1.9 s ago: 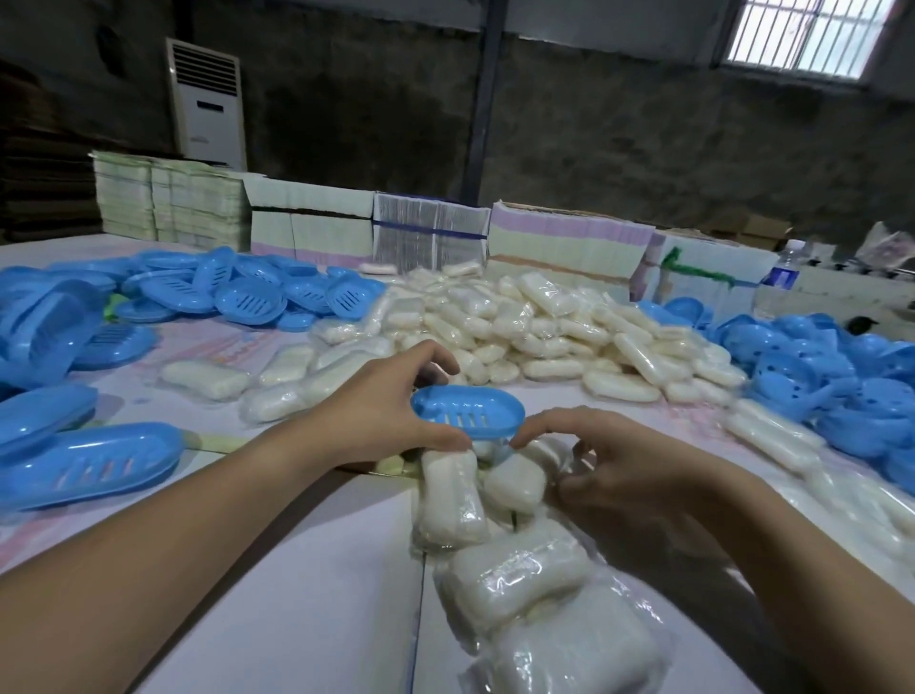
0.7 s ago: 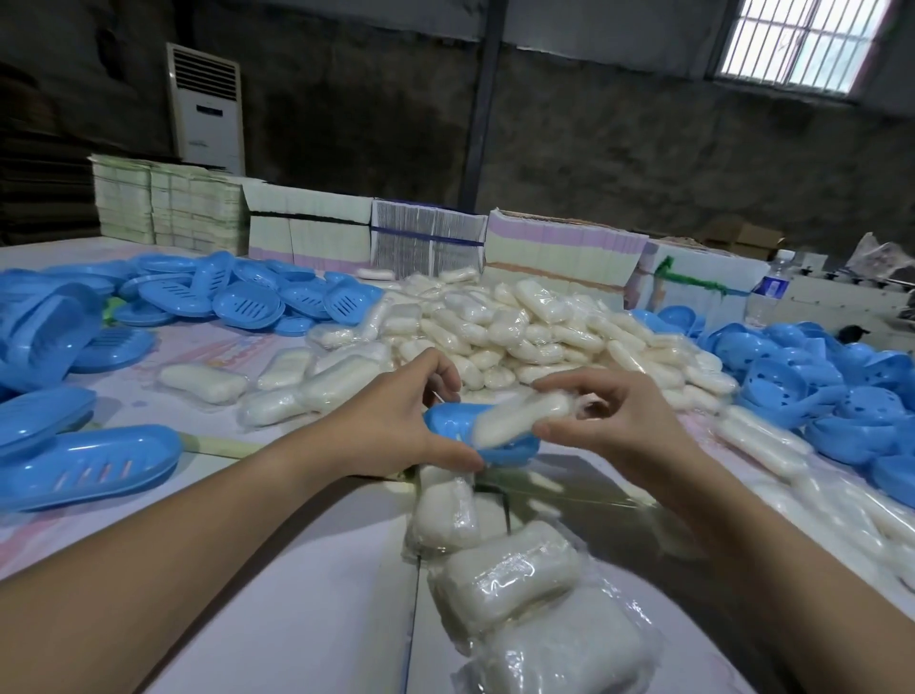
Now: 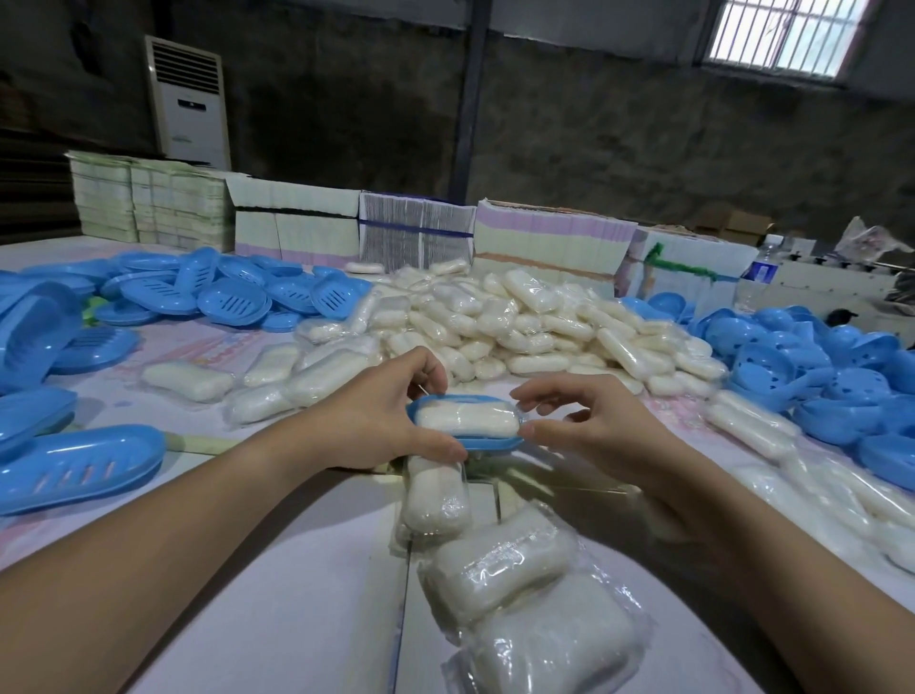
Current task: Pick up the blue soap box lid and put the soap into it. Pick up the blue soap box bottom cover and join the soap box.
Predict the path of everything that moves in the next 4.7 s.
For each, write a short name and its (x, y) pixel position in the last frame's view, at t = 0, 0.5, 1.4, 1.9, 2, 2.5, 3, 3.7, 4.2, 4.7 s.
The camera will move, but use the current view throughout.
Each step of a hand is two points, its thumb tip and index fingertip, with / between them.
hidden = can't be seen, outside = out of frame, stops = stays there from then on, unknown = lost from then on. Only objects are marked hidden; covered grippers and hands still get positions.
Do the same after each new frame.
blue slotted soap box lid: (466, 435) (466, 435) (494, 445) (493, 446) (492, 446) (498, 446) (494, 450) (445, 425) (443, 430) (445, 435)
wrapped white soap bar: (467, 418) (465, 418) (496, 431) (494, 434) (493, 434) (499, 431) (498, 439) (454, 424) hidden hidden
blue soap box cover with heart holes: hidden hidden hidden hidden hidden (577, 341) (506, 392) (507, 425) (494, 419) (487, 414)
left hand: (466, 453)/(448, 391) (466, 456)/(450, 394) (499, 482)/(486, 399) (487, 477)/(469, 402) (485, 478)/(468, 404) (494, 481)/(487, 403) (498, 476)/(495, 352) (486, 464)/(490, 381) (485, 468)/(488, 379) (484, 462)/(484, 362)
right hand: (518, 430)/(511, 399) (508, 430)/(501, 413) (797, 387)/(797, 355) (862, 435)/(870, 414) (854, 427)/(848, 415) (593, 355)/(572, 319) (567, 396)/(534, 359) (520, 465)/(499, 385) (504, 447)/(488, 376) (497, 435)/(482, 384)

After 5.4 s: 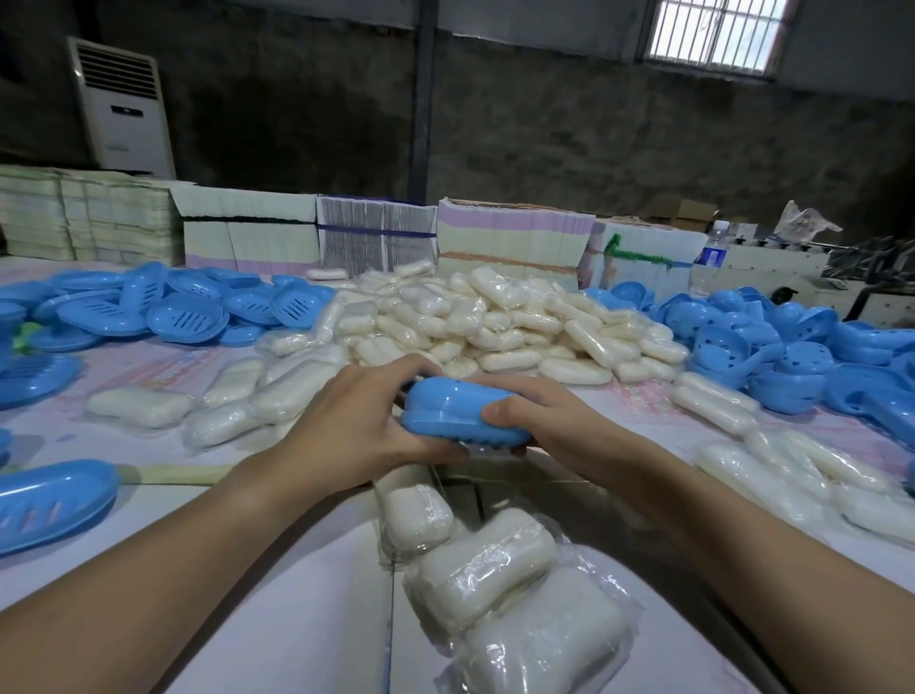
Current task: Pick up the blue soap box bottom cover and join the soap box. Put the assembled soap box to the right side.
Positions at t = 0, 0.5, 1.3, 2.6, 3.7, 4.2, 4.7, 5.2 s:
blue slotted soap box lid: (460, 431) (458, 382) (463, 396) (471, 392) (498, 429) hidden hidden hidden
blue soap box cover with heart holes: (466, 405) (475, 359) (474, 374) (477, 366) (523, 403) outside outside outside
left hand: (468, 454)/(447, 392) (456, 379)/(446, 354) (456, 391)/(461, 357) (453, 405)/(450, 355) (481, 431)/(492, 363) (459, 455)/(460, 375) unknown
right hand: (479, 410)/(447, 405) (482, 374)/(458, 346) (477, 387)/(453, 339) (482, 426)/(469, 371) (505, 422)/(478, 370) outside outside (605, 371)/(596, 378)

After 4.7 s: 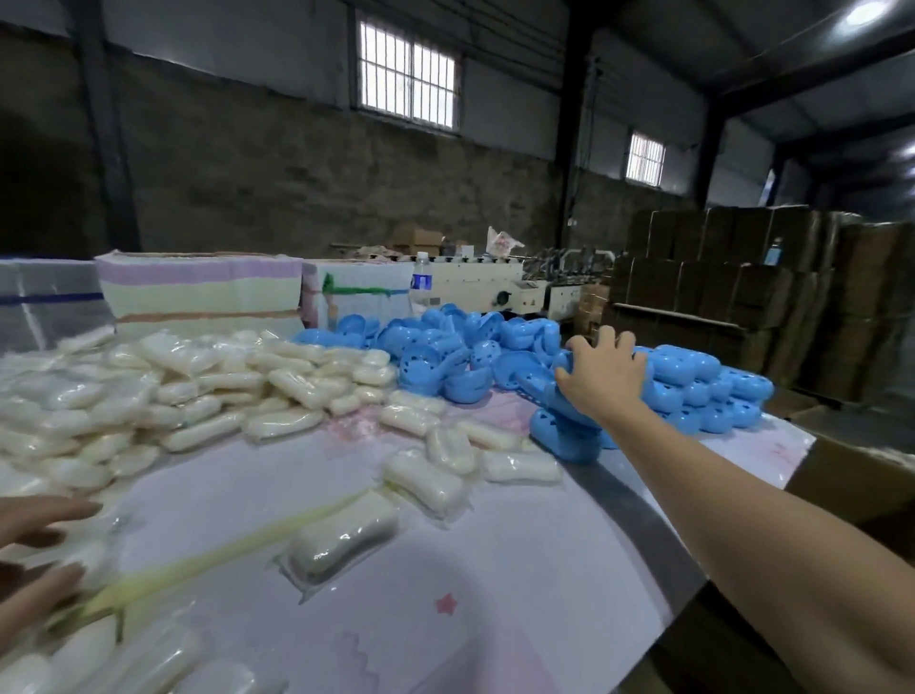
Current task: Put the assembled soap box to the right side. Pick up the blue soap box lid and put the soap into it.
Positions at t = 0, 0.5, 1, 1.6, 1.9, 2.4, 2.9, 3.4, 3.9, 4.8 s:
blue soap box cover with heart holes: (640, 366) (568, 374) stops
blue slotted soap box lid: hidden hidden hidden hidden hidden outside (16, 528) (53, 574) (68, 588) (89, 586)
wrapped white soap bar: (283, 422) (283, 422) (283, 422) (283, 422) (283, 422) (283, 422) (283, 422) (269, 425) (256, 428) (256, 447)
right hand: (562, 366)/(576, 352) (270, 426)/(268, 433) (71, 539)/(50, 552) outside outside outside (153, 450)/(141, 474) (181, 459)/(179, 473) (260, 450)/(258, 425) (234, 418)/(208, 399)

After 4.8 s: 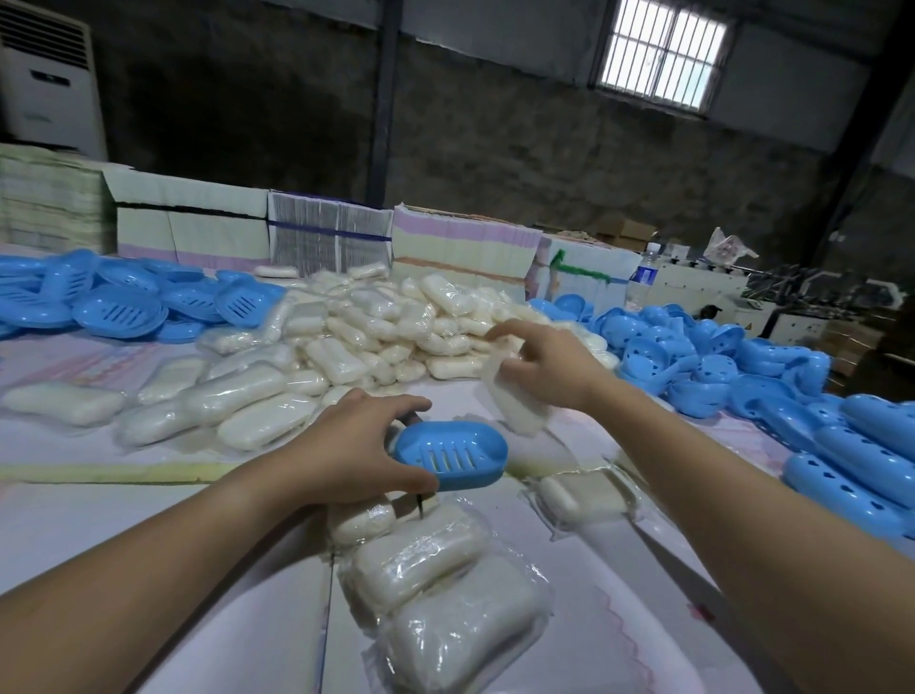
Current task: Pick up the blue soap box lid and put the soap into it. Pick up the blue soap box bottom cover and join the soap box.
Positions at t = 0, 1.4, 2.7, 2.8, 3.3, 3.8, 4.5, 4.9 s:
blue slotted soap box lid: (449, 455) (461, 458) (499, 448) (492, 450) (463, 456) (457, 460) (458, 463) (463, 443)
wrapped white soap bar: (515, 392) (455, 439) (474, 436) (468, 437) (455, 443) (435, 446) hidden hidden
blue soap box cover with heart holes: (698, 396) (698, 396) (576, 342) (519, 355) (474, 401) (469, 425) (458, 433) (463, 415)
left hand: (437, 477)/(434, 393) (436, 473)/(444, 404) (443, 483)/(450, 419) (442, 482)/(441, 411) (435, 472)/(425, 385) (431, 464)/(421, 377) (434, 460)/(427, 395) (442, 444)/(454, 386)
right hand: (502, 361)/(485, 339) (535, 373)/(526, 379) (560, 325)/(569, 344) (517, 326)/(516, 338) (498, 371)/(480, 378) (468, 454)/(451, 401) (465, 469)/(438, 404) (465, 439)/(443, 396)

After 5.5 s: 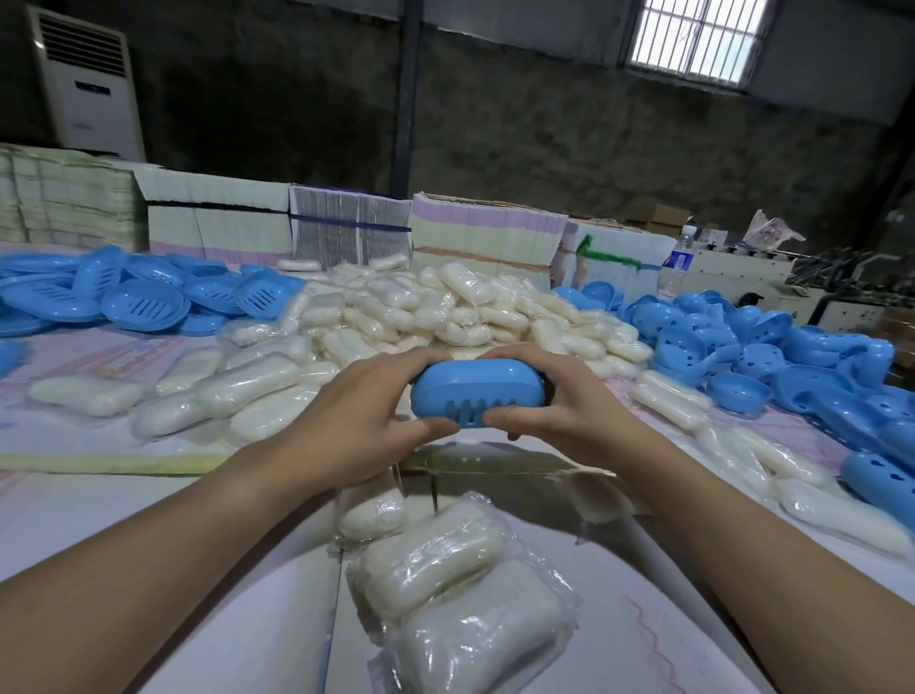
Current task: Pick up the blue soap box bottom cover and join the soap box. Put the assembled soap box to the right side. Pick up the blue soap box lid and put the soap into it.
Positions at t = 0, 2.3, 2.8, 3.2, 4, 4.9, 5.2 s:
blue soap box cover with heart holes: (478, 369) (842, 446) (853, 465) stops
blue slotted soap box lid: hidden hidden hidden hidden hidden (226, 307) (430, 347)
left hand: (459, 424)/(459, 362) (424, 438)/(439, 412) (414, 413)/(445, 393) (374, 399)/(393, 405) (88, 329)/(99, 308) (177, 272)/(200, 263) (403, 327)/(429, 323)
right hand: (485, 417)/(476, 369) (808, 439)/(842, 430) (546, 376)/(542, 381) (402, 391)/(395, 389) (317, 449)/(292, 401) (321, 438)/(298, 399) (452, 321)/(444, 289)

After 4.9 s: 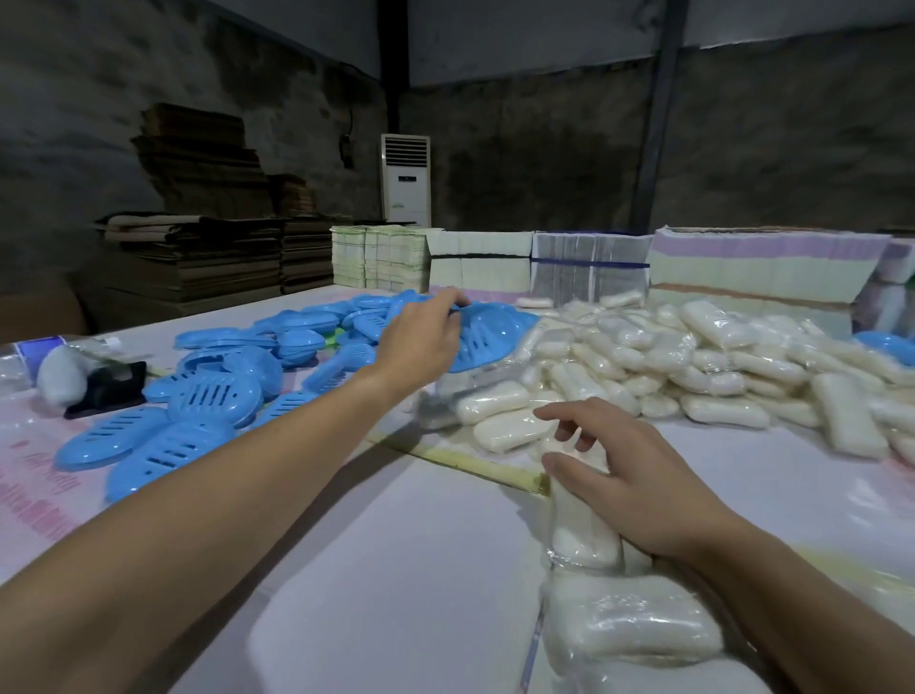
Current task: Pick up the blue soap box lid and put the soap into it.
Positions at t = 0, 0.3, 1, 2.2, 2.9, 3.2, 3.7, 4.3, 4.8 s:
blue slotted soap box lid: (479, 338) (661, 390) (708, 457) (755, 534) (748, 531) (747, 540) (737, 537) (744, 532) (752, 527)
wrapped white soap bar: outside outside outside outside (789, 504) (750, 507) (733, 511) (747, 513) (754, 510)
left hand: (451, 310)/(465, 304) (632, 367)/(662, 365) (719, 502)/(698, 421) (739, 553)/(738, 464) (737, 555)/(729, 461) (735, 553)/(725, 460) (727, 548)/(720, 459) (735, 550)/(725, 477) (732, 548)/(726, 485)
right hand: (544, 459)/(528, 420) (690, 365)/(683, 330) (748, 404)/(725, 379) (914, 477)/outside (783, 529)/(816, 468) (774, 525)/(796, 491) (784, 539)/(773, 512) outside outside

